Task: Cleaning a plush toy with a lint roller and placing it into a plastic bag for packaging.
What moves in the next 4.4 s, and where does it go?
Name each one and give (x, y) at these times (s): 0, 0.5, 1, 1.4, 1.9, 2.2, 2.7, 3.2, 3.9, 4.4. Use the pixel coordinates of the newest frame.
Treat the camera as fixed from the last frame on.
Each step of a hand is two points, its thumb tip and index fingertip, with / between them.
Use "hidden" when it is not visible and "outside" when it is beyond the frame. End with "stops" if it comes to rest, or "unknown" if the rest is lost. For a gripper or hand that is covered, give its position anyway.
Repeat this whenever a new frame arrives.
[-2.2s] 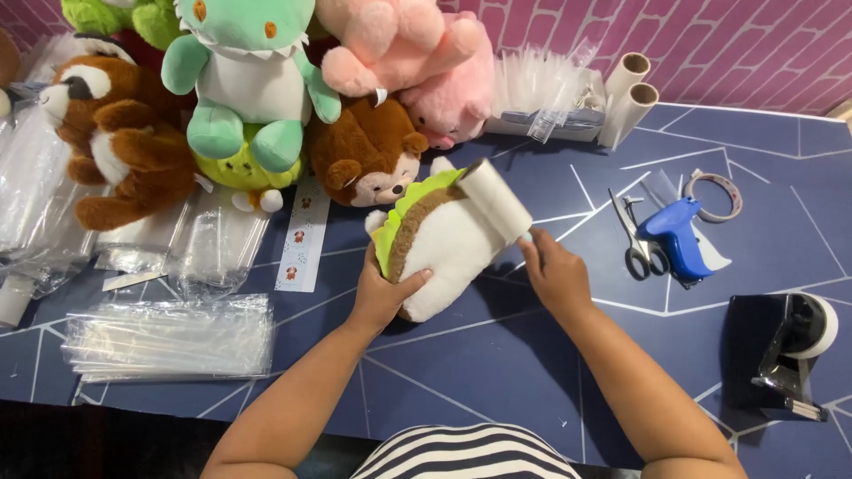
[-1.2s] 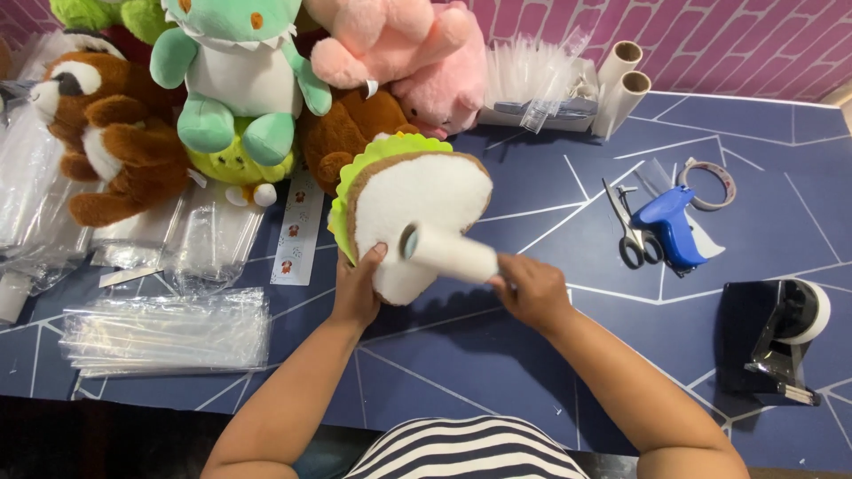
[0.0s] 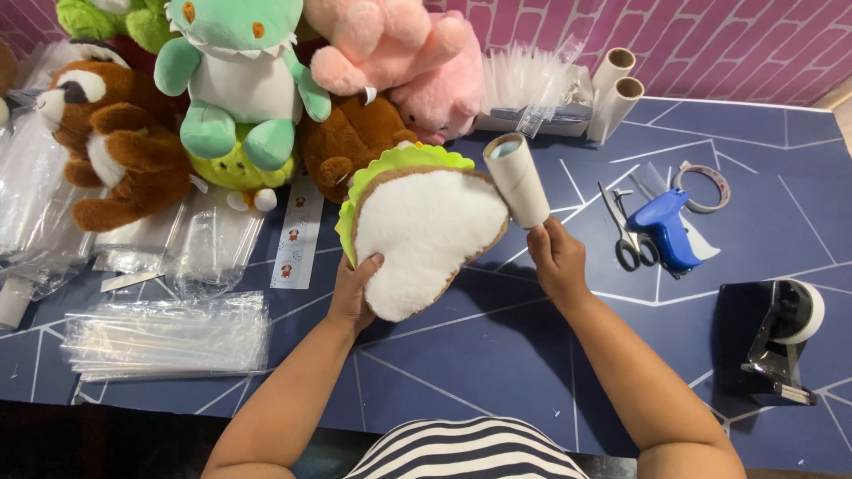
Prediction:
white sandwich plush toy with green lettuce trim: (421, 226) (407, 218) (404, 210) (414, 225) (424, 239) (416, 226) (410, 222) (408, 221) (413, 226) (404, 227)
lint roller with light blue handle: (519, 188) (523, 190) (434, 298) (424, 277) (445, 242) (426, 282) (408, 313) (404, 318) (444, 270) (444, 297)
left hand: (386, 252)/(372, 227) (384, 250)/(356, 220) (367, 239)/(349, 219) (364, 229)/(359, 221) (365, 228)/(379, 223) (353, 223)/(367, 215) (341, 227)/(353, 218) (337, 230)/(349, 218) (342, 223)/(359, 212) (324, 229)/(336, 214)
right hand: (540, 229)/(530, 236) (546, 230)/(537, 235) (469, 305)/(469, 282) (458, 290)/(463, 274) (474, 274)/(481, 258) (463, 293)/(465, 275) (448, 314)/(451, 296) (444, 318)/(447, 300) (476, 288)/(475, 269) (475, 307)/(472, 286)

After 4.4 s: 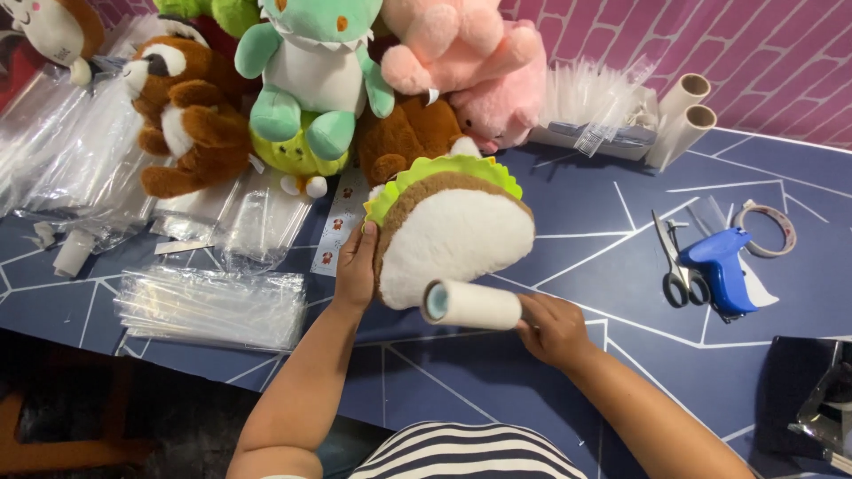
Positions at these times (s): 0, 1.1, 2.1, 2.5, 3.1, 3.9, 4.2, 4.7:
white sandwich plush toy with green lettuce trim: (449, 230) (455, 234) (457, 245) (454, 235) (451, 229) (444, 235) (451, 230) (450, 240)
lint roller with light blue handle: (479, 306) (439, 311) (498, 240) (478, 277) (488, 269) (515, 240) (449, 292) (484, 253)
left hand: (371, 222)/(384, 209) (387, 222)/(400, 214) (396, 229)/(406, 215) (387, 219)/(402, 208) stops
right hand: (511, 321)/(509, 299) (481, 324)/(483, 307) (522, 279)/(527, 263) (508, 302)/(509, 284) (515, 299)/(516, 280) (533, 282)/(534, 270) (485, 315)/(487, 296) (505, 290)/(511, 272)

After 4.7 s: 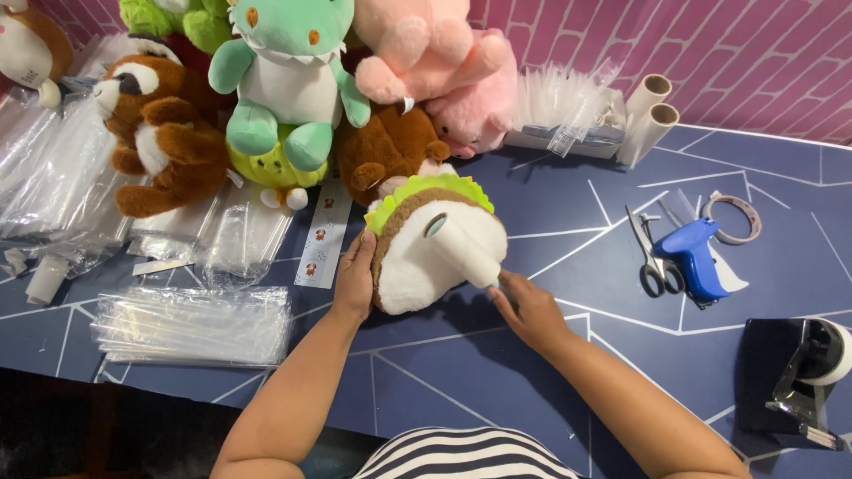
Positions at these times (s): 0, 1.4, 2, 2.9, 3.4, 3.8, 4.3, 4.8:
lint roller with light blue handle: (469, 255) (472, 246) (470, 251) (436, 303) (424, 306) (474, 252) (473, 252) (445, 293)
right hand: (491, 291)/(496, 273) (494, 285)/(501, 268) (497, 289)/(505, 271) (474, 320)/(477, 301) (465, 323)/(467, 306) (500, 287)/(508, 269) (501, 286)/(508, 268) (480, 311)/(482, 289)

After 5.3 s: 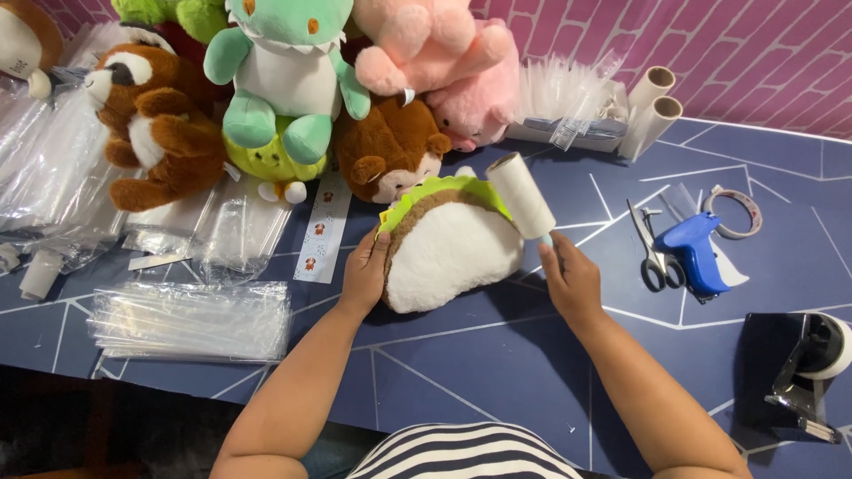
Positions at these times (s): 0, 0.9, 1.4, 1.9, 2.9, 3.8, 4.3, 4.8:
white sandwich plush toy with green lettuce trim: (447, 245) (435, 236) (431, 225) (433, 215) (429, 221) (439, 239) stops
lint roller with light blue handle: (524, 202) (512, 218) (540, 197) (424, 312) (501, 220) (505, 214) (460, 256) (454, 259)
left hand: (383, 230)/(387, 218) (371, 228)/(377, 217) (355, 230)/(363, 216) (362, 230)/(367, 223) (363, 234)/(373, 223) (381, 245)/(379, 226) (384, 244)/(383, 223) (384, 237)/(384, 220)
right hand: (541, 246)/(545, 234) (532, 260)/(537, 248) (552, 243)/(549, 237) (466, 321)/(469, 301) (520, 261)/(529, 246) (524, 255)/(531, 242) (488, 287)/(494, 268) (482, 291)/(488, 272)

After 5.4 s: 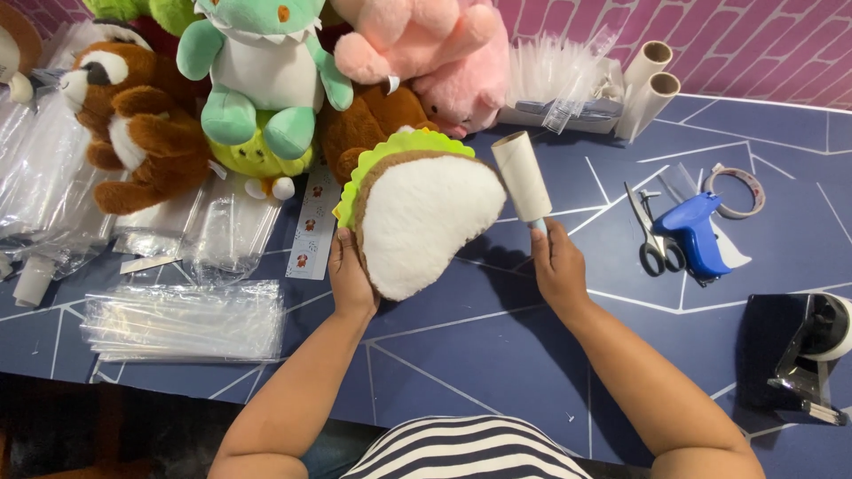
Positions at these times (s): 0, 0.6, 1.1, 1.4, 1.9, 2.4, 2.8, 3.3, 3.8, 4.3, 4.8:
white sandwich plush toy with green lettuce trim: (418, 214) (419, 208) (418, 207) (421, 210) (432, 213) (430, 228) (435, 232) (442, 228) (435, 233) (436, 233) (441, 229)
lint roller with light blue handle: (524, 184) (446, 271) (457, 259) (463, 244) (421, 296) (511, 198) (479, 222) (429, 276) (501, 210) (498, 196) (439, 265)
left hand: (341, 227)/(355, 214) (340, 226)/(355, 214) (338, 223)/(358, 214) (341, 226)/(359, 216) (357, 231)/(365, 218) (364, 237)/(366, 217) (371, 241)/(372, 221) stops
right hand: (535, 233)/(534, 227) (478, 293)/(481, 273) (488, 285)/(492, 270) (494, 274)/(497, 254) (464, 309)/(465, 289) (530, 242)/(529, 233) (502, 259)/(508, 242) (469, 296)/(470, 274) (521, 252)/(521, 242) (519, 240)/(519, 230) (477, 288)/(479, 267)

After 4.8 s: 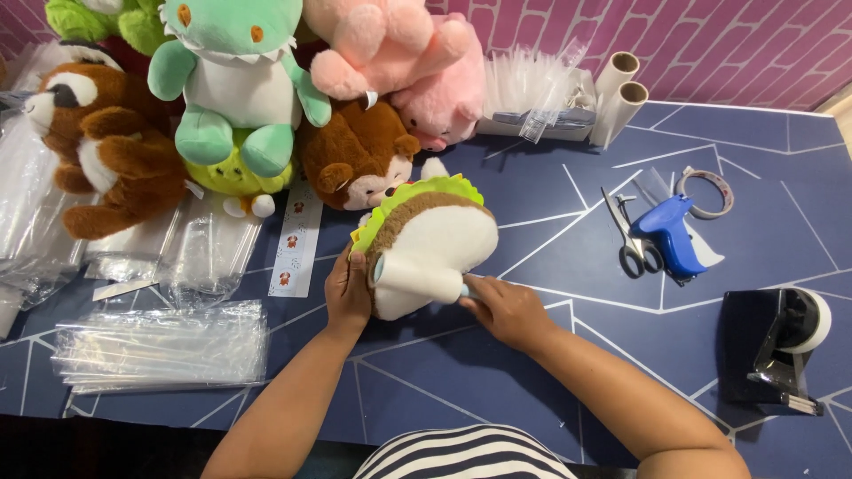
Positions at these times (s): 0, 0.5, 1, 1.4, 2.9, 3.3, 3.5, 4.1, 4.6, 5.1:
white sandwich plush toy with green lettuce trim: (425, 242) (424, 244) (419, 249) (424, 247) (418, 244) (418, 239) (413, 230) (400, 227) (398, 231) (404, 225)
lint roller with light blue handle: (425, 278) (438, 276) (493, 214) (443, 262) (482, 208) (421, 284) (414, 297) (431, 267) (493, 214) (402, 334)
left hand: (356, 255)/(360, 235) (355, 256)/(360, 235) (356, 256)/(359, 236) (360, 253)/(364, 234) (351, 254)/(353, 232) (349, 248)/(350, 231) (341, 244)/(349, 230) (321, 245)/(335, 232) (324, 245)/(338, 233) (322, 250)/(336, 242)
right hand: (463, 300)/(464, 278) (472, 300)/(475, 279) (507, 260)/(509, 248) (475, 290)/(479, 270) (504, 252)/(505, 243) (460, 306)/(461, 285) (458, 313)/(459, 290) (466, 296)/(468, 276) (511, 255)/(511, 244) (445, 333)/(445, 313)

